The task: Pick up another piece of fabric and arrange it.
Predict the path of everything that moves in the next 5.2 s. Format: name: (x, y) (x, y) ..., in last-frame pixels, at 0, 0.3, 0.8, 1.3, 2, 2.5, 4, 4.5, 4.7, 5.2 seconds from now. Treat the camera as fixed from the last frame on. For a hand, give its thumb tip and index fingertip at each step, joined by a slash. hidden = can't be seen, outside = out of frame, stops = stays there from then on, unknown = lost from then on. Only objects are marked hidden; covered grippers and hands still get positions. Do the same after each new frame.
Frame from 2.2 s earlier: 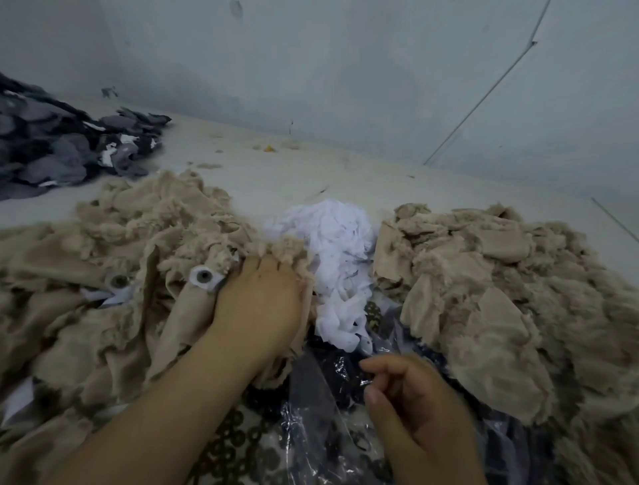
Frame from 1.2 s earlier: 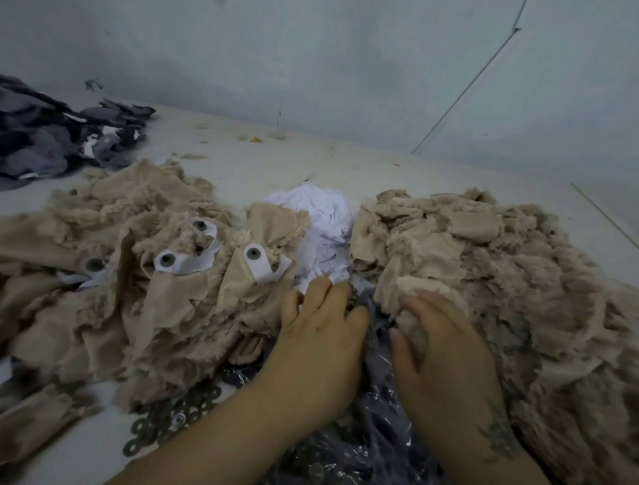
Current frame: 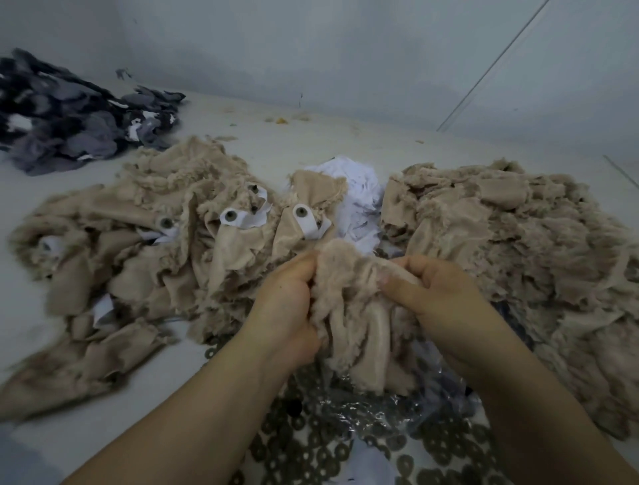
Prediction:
beige furry fabric piece: (363, 315) (363, 330) (346, 341) (350, 324) (347, 329) (346, 344) stops
left hand: (332, 250)/(354, 253) (337, 274)/(340, 268) (325, 284)/(312, 259) (292, 264)/(292, 263) (306, 280)/(316, 281) (345, 296)/(338, 298) (338, 292)/(347, 296) stops
right hand: (370, 276)/(366, 271) (371, 272)/(366, 282) (344, 312)/(327, 298) (389, 265)/(362, 265) (372, 284)/(351, 282) (356, 289)/(334, 290) (441, 302)/(435, 293) (444, 291)/(442, 288) (446, 298)/(445, 296) (447, 284)/(436, 279)

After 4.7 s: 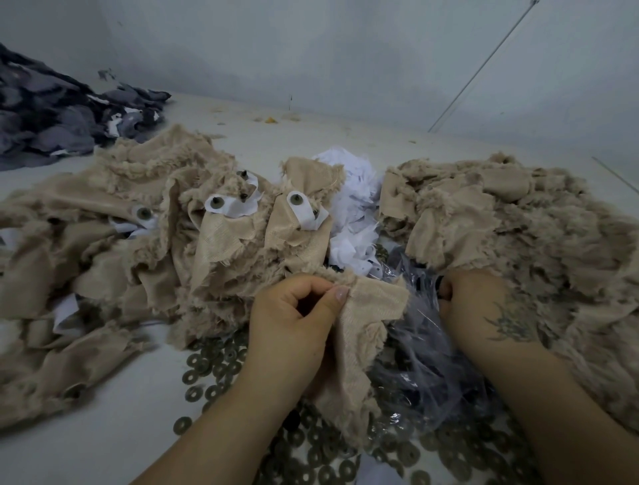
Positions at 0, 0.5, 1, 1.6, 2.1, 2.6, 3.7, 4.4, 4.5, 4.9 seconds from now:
beige furry fabric piece: (355, 345) (354, 348) (346, 344) (361, 348) (363, 352) (367, 353) (371, 349) (372, 313) (371, 312) (366, 311)
clear plastic bag of black parts: (424, 360) (424, 360) (424, 360) (424, 360) (424, 360) (424, 360) (424, 360) (396, 385) (393, 385) (390, 378)
small black plastic toy eye: (440, 286) (440, 285) hidden hidden hidden (354, 299) (372, 281) (371, 279) (376, 276) (364, 285)
left hand: (342, 288)/(350, 294) (343, 287)/(351, 293) (331, 277)/(339, 282) (349, 290)/(348, 293) (353, 299)/(350, 306) (346, 296)/(343, 310) (345, 288)/(354, 280) (312, 335)/(329, 344) (321, 351)/(337, 359) (306, 333)/(314, 341)
right hand: (452, 294)/(451, 292) (453, 278)/(442, 273) (359, 321)/(351, 313) (356, 295)/(348, 282) (356, 291)/(346, 298) (361, 290)/(351, 287) (372, 283)/(360, 269) (374, 275)/(371, 264) (380, 274)/(375, 263) (367, 285)/(362, 272)

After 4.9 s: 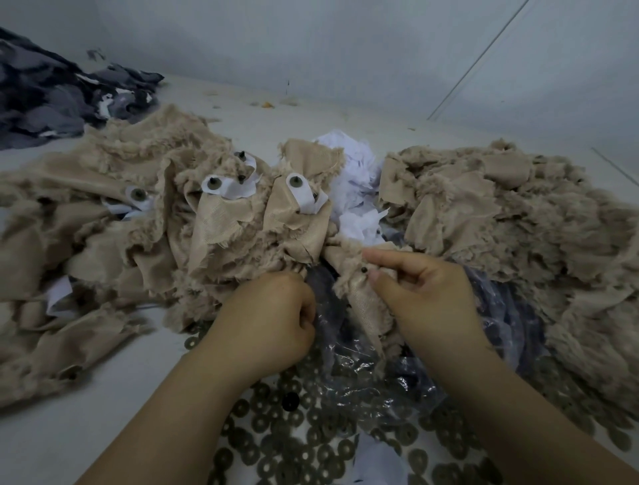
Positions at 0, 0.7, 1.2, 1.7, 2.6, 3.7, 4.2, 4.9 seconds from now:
beige furry fabric piece: (365, 295) (369, 286) (382, 291) (381, 296) (375, 294) (370, 276) (388, 295) (386, 299)
clear plastic bag of black parts: (389, 360) (412, 368) (465, 386) (434, 381) stops
small black plastic toy eye: (364, 269) (374, 266) (400, 279) hidden hidden hidden (384, 295) hidden
left hand: (305, 317)/(313, 324) (389, 380)/(390, 378) (417, 407)/(440, 412) (449, 433)/(440, 425) (421, 415)/(422, 414) (417, 373)/(407, 373) (377, 303)/(384, 313) (379, 298)/(376, 297)
right hand: (367, 269)/(362, 255) (377, 263)/(372, 253) (405, 275)/(399, 260) (398, 281)/(396, 267) (397, 287)/(393, 275) (397, 288)/(391, 273) (387, 291)/(381, 275) (383, 294)/(377, 276)

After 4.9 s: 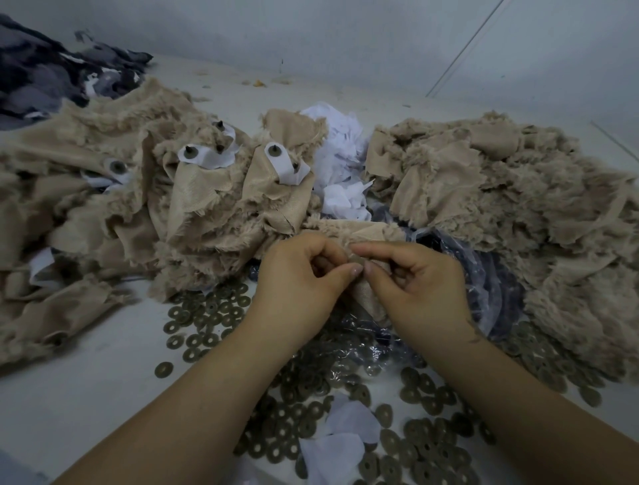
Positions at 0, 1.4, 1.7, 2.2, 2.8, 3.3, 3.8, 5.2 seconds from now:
beige furry fabric piece: (363, 265) (369, 267) (370, 267) (376, 267) (368, 262) (372, 275) (373, 280) (337, 244)
clear plastic bag of black parts: (389, 320) (389, 320) (389, 320) (389, 320) (389, 320) (389, 320) (389, 320) (390, 300)
left hand: (357, 265)/(353, 263) (367, 263)/(367, 263) (370, 268)/(370, 268) (362, 250)/(356, 239) (340, 225)/(341, 245) (339, 230)/(350, 253) (351, 238)/(353, 259) (292, 214)/(297, 250)
right hand: (361, 261)/(353, 241) (371, 255)/(373, 232) (371, 257)/(373, 235) (379, 240)/(385, 218) (382, 239)/(384, 219) (390, 229)/(381, 238) (380, 235)/(373, 228) (403, 292)/(386, 256)

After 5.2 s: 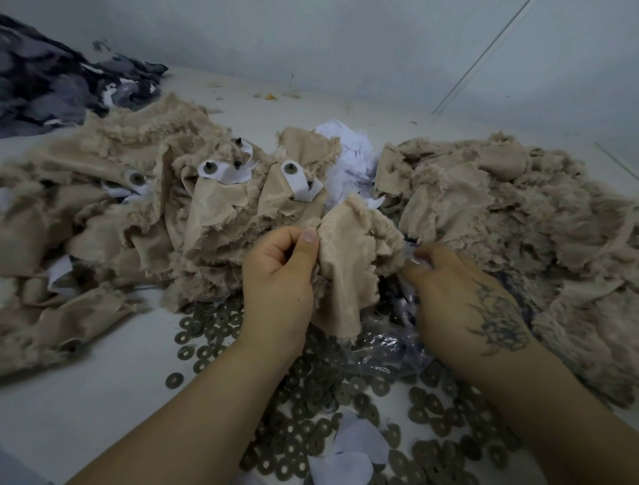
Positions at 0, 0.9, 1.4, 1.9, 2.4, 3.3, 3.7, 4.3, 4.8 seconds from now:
beige furry fabric piece: (349, 262) (343, 260) (332, 259) (317, 240) (332, 252) (359, 268) (369, 282) (383, 297) (378, 297)
clear plastic bag of black parts: (401, 320) (401, 319) (403, 311) (402, 296) (402, 310) (454, 312) stops
left hand: (306, 230)/(311, 266) (297, 226)/(307, 259) (286, 223)/(302, 250) (275, 212)/(291, 242) (303, 223)/(314, 252) (330, 232)/(340, 250) (346, 243)/(356, 264) (363, 263)/(365, 272) (373, 277)/(364, 284)
right hand: (411, 310)/(395, 273) (397, 258)/(405, 271) (413, 312)/(413, 290) (368, 295)/(346, 256) (373, 292)/(355, 268) (408, 243)/(395, 238) (381, 267)/(352, 270) (352, 280)/(344, 283) (362, 283)/(362, 269)

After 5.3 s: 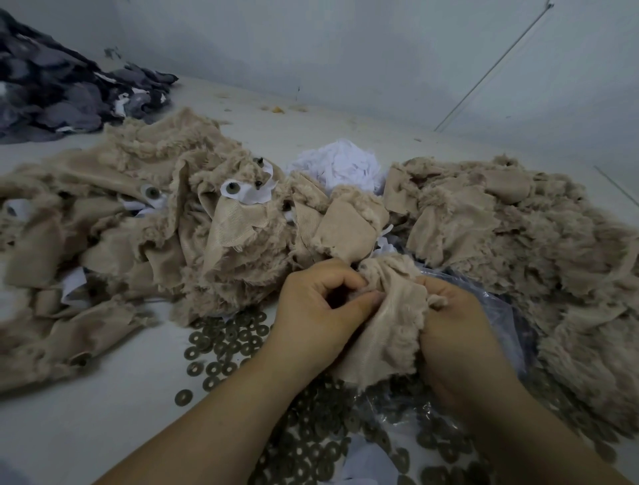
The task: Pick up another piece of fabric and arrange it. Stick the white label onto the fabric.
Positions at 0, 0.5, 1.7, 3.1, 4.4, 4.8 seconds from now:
beige furry fabric piece: (387, 320) (388, 321) (390, 324) (373, 303) stops
beige fabric piece with white label and washer: (336, 220) (336, 220) (336, 220) (306, 182) (290, 193) (290, 193)
white fabric label: hidden hidden hidden hidden (368, 229) (386, 228)
left hand: (378, 294)/(373, 299) (372, 295)/(364, 306) (375, 293)/(379, 291) (290, 176)/(286, 165) (352, 234)/(357, 228) (363, 224)/(371, 229)
right hand: (392, 300)/(384, 302) (389, 294)/(378, 299) (387, 286)/(392, 316) (384, 279)/(378, 274) (373, 289)/(379, 288) (371, 281)/(371, 287)

